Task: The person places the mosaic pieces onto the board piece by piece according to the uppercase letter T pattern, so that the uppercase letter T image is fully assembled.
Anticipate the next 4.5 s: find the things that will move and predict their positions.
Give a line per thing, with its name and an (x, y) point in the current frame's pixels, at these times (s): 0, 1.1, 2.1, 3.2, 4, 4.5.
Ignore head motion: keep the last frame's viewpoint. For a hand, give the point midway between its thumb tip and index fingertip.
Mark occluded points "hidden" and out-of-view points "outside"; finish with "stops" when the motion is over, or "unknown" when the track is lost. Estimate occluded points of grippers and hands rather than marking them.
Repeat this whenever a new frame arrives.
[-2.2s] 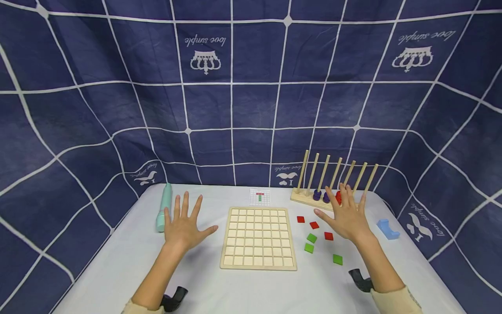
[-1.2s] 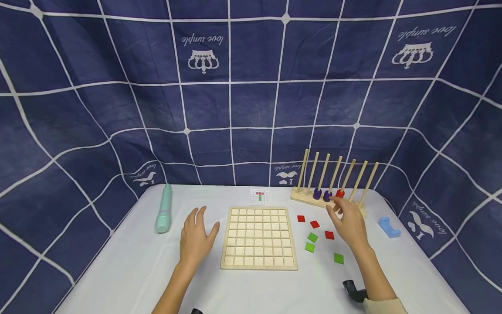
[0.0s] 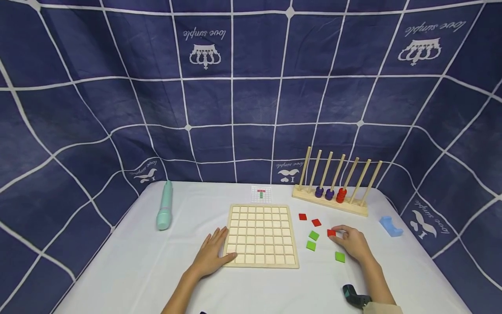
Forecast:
red square mosaic tile: (331, 233) (287, 228) (268, 215) stops
right hand: (331, 236) (284, 232) (265, 217) (266, 218) (301, 217) (301, 219)

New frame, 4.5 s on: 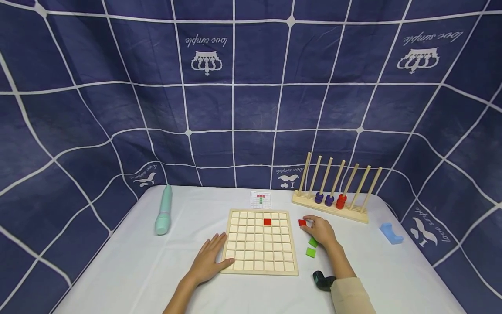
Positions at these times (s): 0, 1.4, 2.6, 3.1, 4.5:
red square mosaic tile: (302, 222) (276, 231) (259, 222) stops
right hand: (301, 225) (273, 234) (256, 225) (256, 225) (314, 231)

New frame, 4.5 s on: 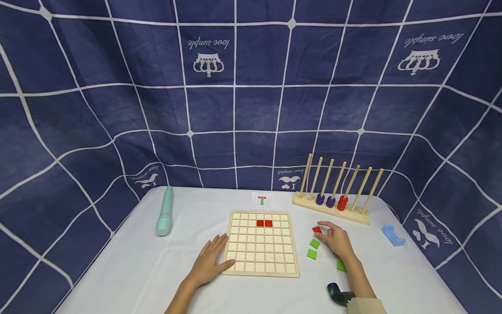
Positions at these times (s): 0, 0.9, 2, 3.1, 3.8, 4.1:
red square mosaic tile: (317, 230) (317, 232) (261, 227) (251, 223) stops
right hand: (316, 232) (317, 235) (259, 231) (249, 225) (254, 229) (260, 232)

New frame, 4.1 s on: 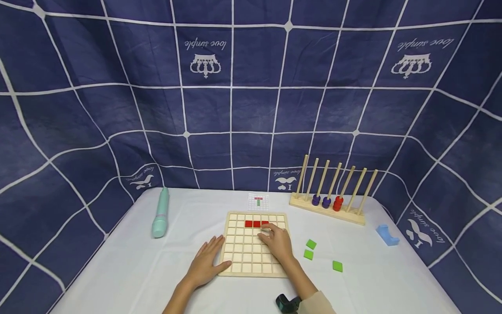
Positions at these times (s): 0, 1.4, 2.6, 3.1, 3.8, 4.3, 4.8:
green square mosaic tile: (311, 244) (311, 244) (310, 241) (284, 241) (259, 231) stops
right hand: (257, 233) (312, 247) (310, 245) (283, 245) (257, 233) stops

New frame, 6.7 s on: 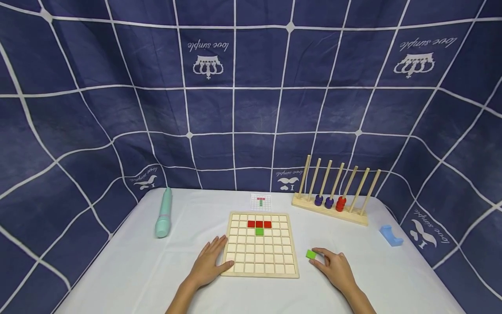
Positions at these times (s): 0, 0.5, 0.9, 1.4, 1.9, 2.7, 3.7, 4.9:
green square mosaic tile: (311, 255) (310, 254) (296, 252) (268, 244) (259, 238) stops
right hand: (311, 260) (311, 259) (295, 256) (267, 248) (257, 241) (257, 243) (302, 253) (340, 271)

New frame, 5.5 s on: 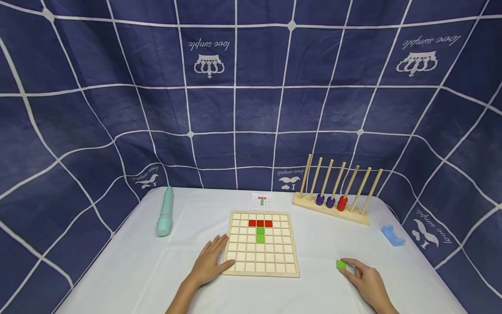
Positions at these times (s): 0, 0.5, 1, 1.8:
green square mosaic tile: (341, 265) (319, 256) (273, 246) (260, 246)
right hand: (342, 270) (318, 261) (270, 250) (257, 249)

